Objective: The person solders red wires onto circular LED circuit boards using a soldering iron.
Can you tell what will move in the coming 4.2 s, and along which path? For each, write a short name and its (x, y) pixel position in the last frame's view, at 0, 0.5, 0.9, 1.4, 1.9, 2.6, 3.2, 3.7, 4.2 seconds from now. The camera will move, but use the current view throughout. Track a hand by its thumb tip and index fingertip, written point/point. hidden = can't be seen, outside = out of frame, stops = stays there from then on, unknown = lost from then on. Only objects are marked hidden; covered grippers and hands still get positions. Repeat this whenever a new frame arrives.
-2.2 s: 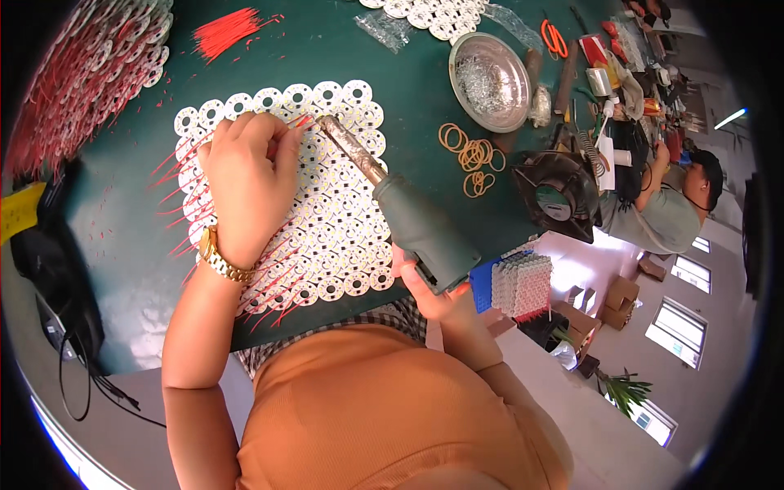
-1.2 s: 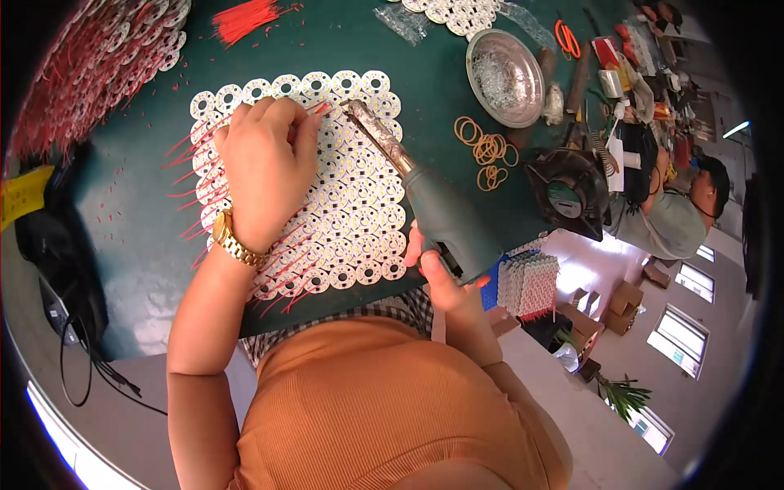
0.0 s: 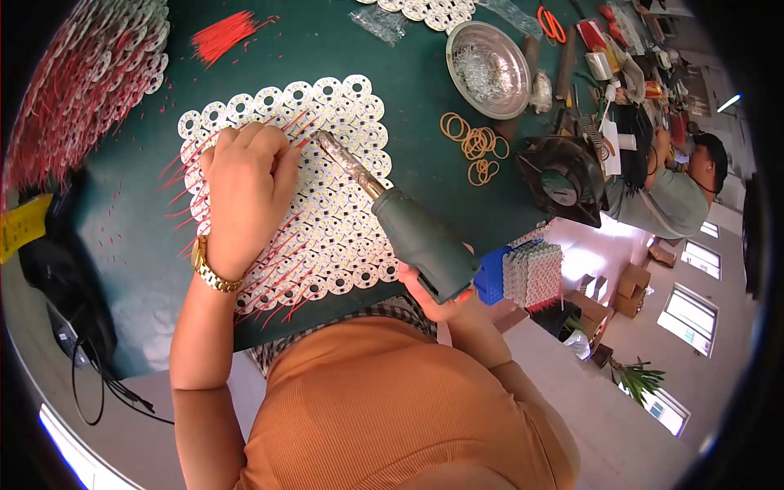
soldering iron with dark green handle: (399, 216) (403, 218) (415, 220) (422, 222) (412, 223) (409, 225) (426, 244) (417, 243) (404, 250)
small bunch of red wires: (296, 147) (296, 146) (297, 147) (309, 150) (307, 153) (306, 154) (304, 156) (306, 171) (306, 173)
left hand: (290, 151)/(282, 154) (290, 151)/(284, 153) (289, 152)/(282, 154) (301, 161)/(295, 154) (302, 156)/(290, 161) (303, 155)/(291, 161) (297, 160)/(285, 164) (292, 177)/(285, 178) (292, 175)/(283, 178)
right hand: (394, 267)/(401, 238) (395, 277)/(399, 256) (401, 282)/(403, 256) (413, 275)/(412, 255) (399, 287)/(403, 257) (400, 290)/(406, 267) (414, 292)/(412, 260) (398, 305)/(402, 289) (394, 305)/(400, 274)

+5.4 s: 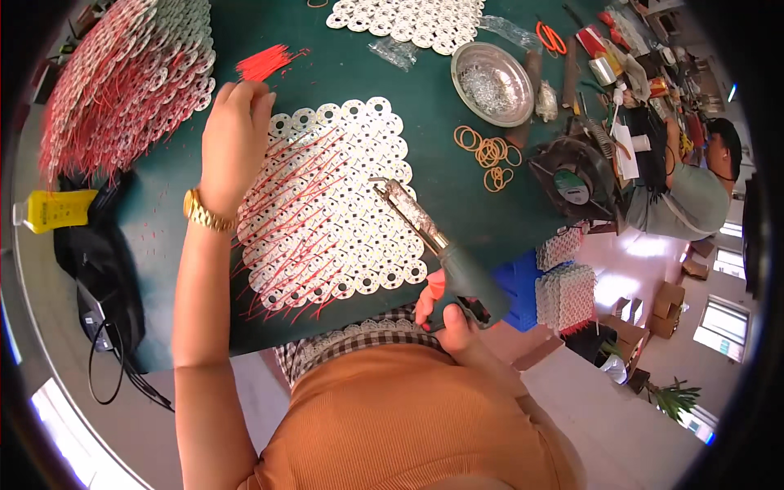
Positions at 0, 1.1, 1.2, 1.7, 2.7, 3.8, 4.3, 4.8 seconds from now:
soldering iron with dark green handle: (454, 262) (422, 274) (424, 275) (452, 263) (423, 265) (482, 303) (426, 290) (420, 288)
small bunch of red wires: hidden (317, 172) (319, 176) (328, 182) (338, 183) (325, 187) (332, 209) (334, 210)
left hand: (268, 99)/(264, 99) (303, 174)/(301, 178) (307, 181)/(306, 184) (319, 187)/(316, 190) (330, 186)/(326, 191) (317, 194)/(312, 200) (326, 216)/(317, 222) (324, 219)/(318, 225)
right hand: (443, 314)/(428, 277) (401, 310)/(401, 294) (401, 313)/(402, 299) (429, 319)/(424, 273) (408, 315)/(415, 293) (432, 339)/(441, 290) (413, 323)/(409, 310) (410, 315)/(404, 315)

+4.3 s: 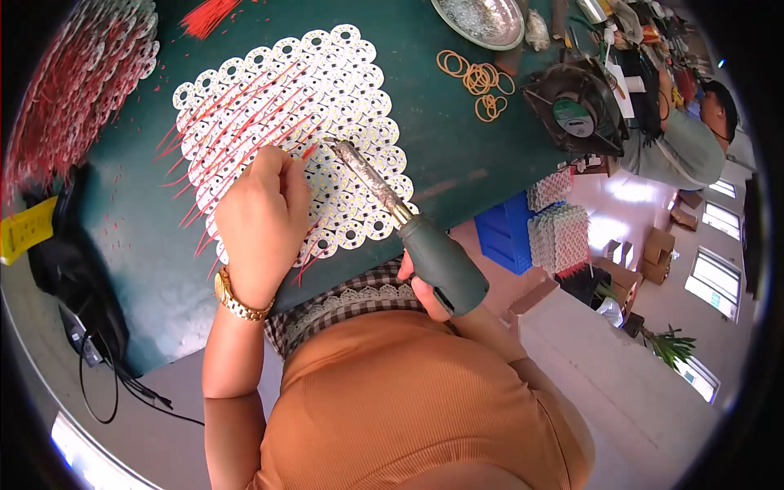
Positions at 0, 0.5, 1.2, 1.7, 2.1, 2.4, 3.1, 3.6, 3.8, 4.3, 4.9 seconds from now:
soldering iron with dark green handle: (420, 238) (413, 237) (423, 240) (410, 237) (413, 235) (421, 236) (438, 238) (431, 238) (427, 238) (424, 240) (457, 261)
small bunch of red wires: (303, 156) (304, 157) (305, 158) (304, 157) (304, 157) (305, 157) (320, 162) (316, 160) (317, 159) (316, 159) (311, 187)
left hand: (296, 164)/(287, 173) (294, 168)/(288, 176) (295, 169)/(287, 177) (295, 168)/(287, 175) (298, 167)/(288, 175) (298, 168)/(288, 175) (311, 169)/(302, 178) (307, 170)/(299, 177) (308, 167)/(299, 177) (305, 170)/(298, 179) (298, 189)/(288, 201)
right hand: (409, 278)/(404, 262) (406, 268)/(398, 268) (399, 270)/(406, 265) (391, 276)/(400, 246) (404, 270)/(403, 258) (403, 275)/(402, 261) (426, 289)/(419, 246) (422, 281)/(411, 259) (420, 280)/(410, 264) (416, 282)/(410, 270) (442, 298)/(430, 267)

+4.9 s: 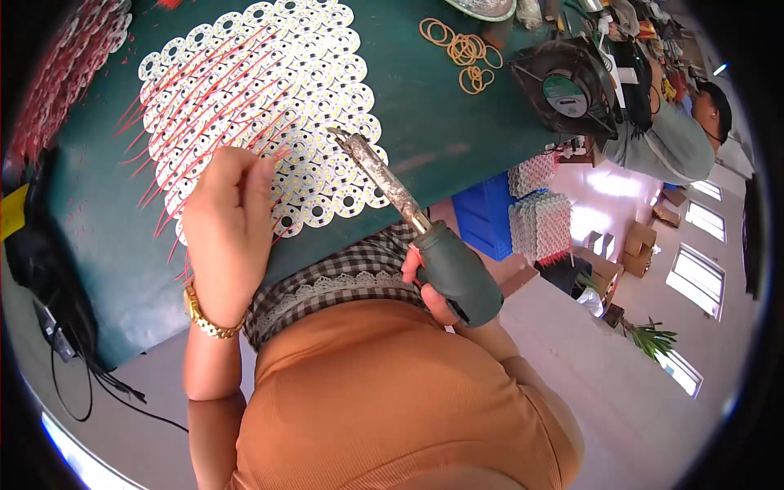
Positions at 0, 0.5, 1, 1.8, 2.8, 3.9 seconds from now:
soldering iron with dark green handle: (436, 243) (399, 240) (393, 243) (432, 234) (414, 246) (411, 250)
small bunch of red wires: (276, 158) (284, 155) (284, 156) (261, 174) (294, 157) (293, 161)
left hand: (261, 161)/(250, 174) (270, 159)/(259, 172) (275, 159)/(260, 173) (246, 173)/(234, 187) (282, 161)/(269, 175) (284, 165)/(269, 180)
right hand: (418, 283)/(406, 248) (396, 265)/(382, 264) (374, 279)/(381, 256) (413, 277)/(402, 252) (392, 285)/(391, 259) (392, 287)/(395, 268)

